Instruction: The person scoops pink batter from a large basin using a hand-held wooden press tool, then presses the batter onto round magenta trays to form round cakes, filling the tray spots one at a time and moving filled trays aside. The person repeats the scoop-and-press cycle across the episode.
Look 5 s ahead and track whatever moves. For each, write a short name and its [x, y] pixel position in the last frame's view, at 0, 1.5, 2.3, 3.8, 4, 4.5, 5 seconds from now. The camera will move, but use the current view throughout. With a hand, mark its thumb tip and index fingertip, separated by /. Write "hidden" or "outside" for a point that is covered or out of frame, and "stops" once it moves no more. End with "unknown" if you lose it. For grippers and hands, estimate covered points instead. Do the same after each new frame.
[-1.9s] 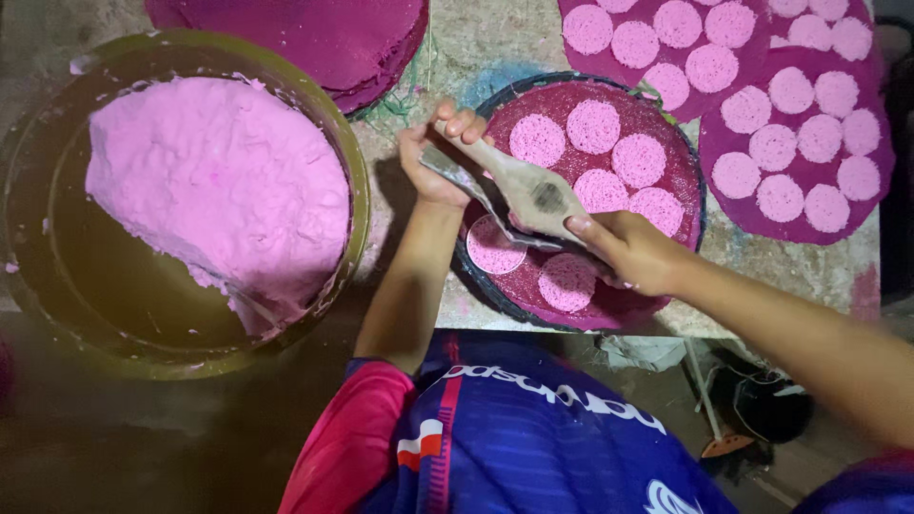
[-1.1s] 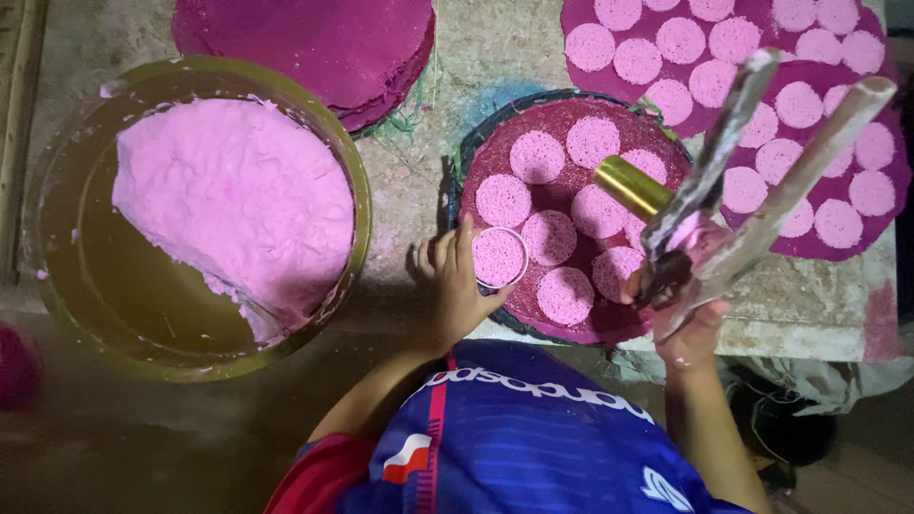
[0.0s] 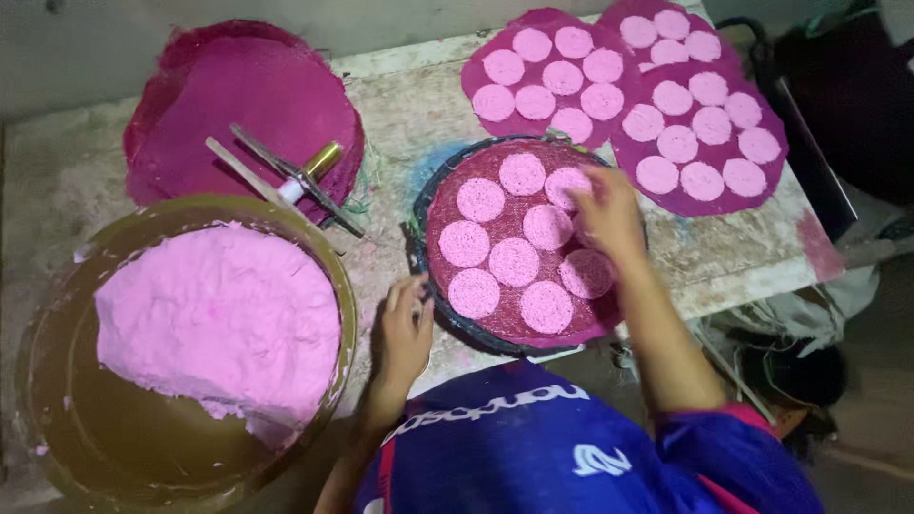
wooden press with brass cylinder: [290, 186] [290, 186] [290, 186] [388, 138] [530, 128] [512, 281] [469, 264]
white ring mold: hidden hidden hidden [404, 344] [459, 301] [470, 296] [481, 291]
dark magenta mesh tray with pink cakes: [521, 243] [563, 240] [723, 208] [714, 202] stops
left hand: [430, 304]/[424, 278] [477, 173]/[470, 169] [647, 135]/[647, 117] [396, 341]/[393, 336] [440, 296]/[434, 284] [379, 220]/[440, 196] [351, 234]/[380, 239]
right hand: [569, 188]/[587, 171] [671, 235]/[667, 233] [822, 256]/[835, 248] [408, 200]/[430, 145] [539, 209]/[538, 178] [573, 287]/[568, 329] [512, 265]/[554, 307]

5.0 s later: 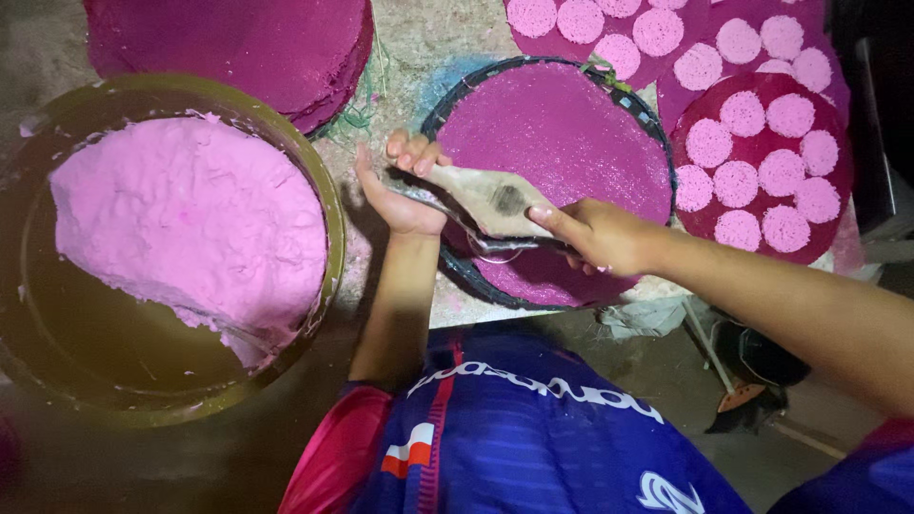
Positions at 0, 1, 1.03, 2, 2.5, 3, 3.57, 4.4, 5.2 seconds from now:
wooden press with brass cylinder: [496, 204] [515, 193] [513, 190] [645, 172] [699, 199] [602, 411] [627, 405] [280, 219] [50, 239]
white ring mold: [497, 237] [497, 237] [497, 237] [495, 233] [485, 190] [484, 154] stops
batter-coated spatula: [221, 323] [221, 323] [221, 323] [221, 323] [221, 323] hidden hidden hidden [300, 300]
left hand: [360, 149]/[392, 159] [390, 136]/[420, 150] [387, 134]/[417, 148] [503, 267]/[479, 192] [496, 222]/[458, 143] [591, 360]/[606, 354] [516, 373]/[526, 338] [326, 258]/[324, 230] [148, 257]/[119, 224]
right hand: [538, 211]/[572, 262] [554, 196]/[586, 234] [553, 194]/[584, 232] [681, 233]/[620, 244] [712, 262]/[655, 256] [644, 403]/[682, 333] [793, 468]/[772, 412] [355, 285]/[364, 231] [260, 317]/[244, 286]

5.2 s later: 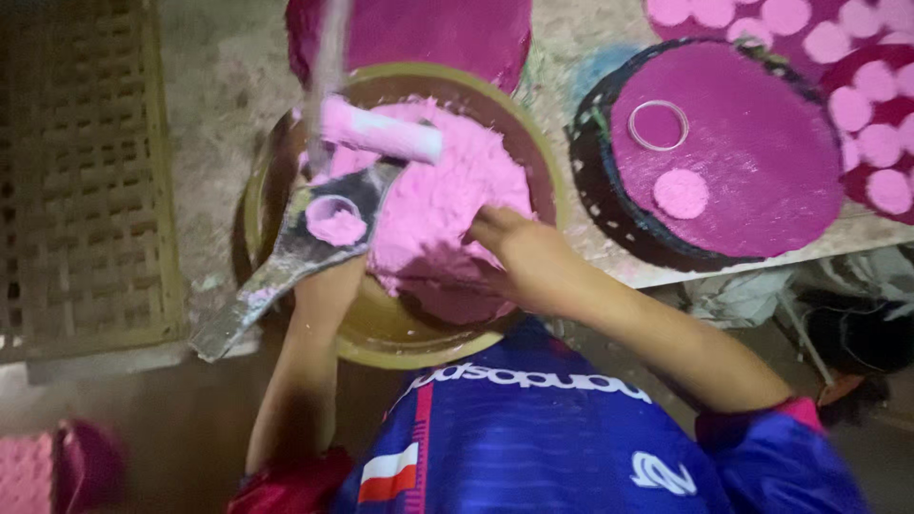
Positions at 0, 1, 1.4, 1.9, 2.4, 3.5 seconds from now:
wooden press with brass cylinder: [336, 200] [325, 221] [324, 215] [339, 215] [384, 238] [331, 191]
batter-coated spatula: [488, 268] [523, 294] [505, 287] [534, 294] [483, 229] [380, 159]
lump of pink batter: hidden hidden [462, 302] [490, 311] [407, 238] [325, 164]
left hand: [371, 228]/[349, 198] [353, 221]/[336, 201] [357, 212]/[339, 190] [362, 191]/[341, 165] [401, 235]/[392, 210] [361, 184]/[339, 154]
right hand: [485, 273]/[471, 245] [593, 301]/[591, 292] [583, 292]/[519, 273] [592, 280]/[538, 280] [538, 224]/[512, 212] [448, 191]/[404, 150]

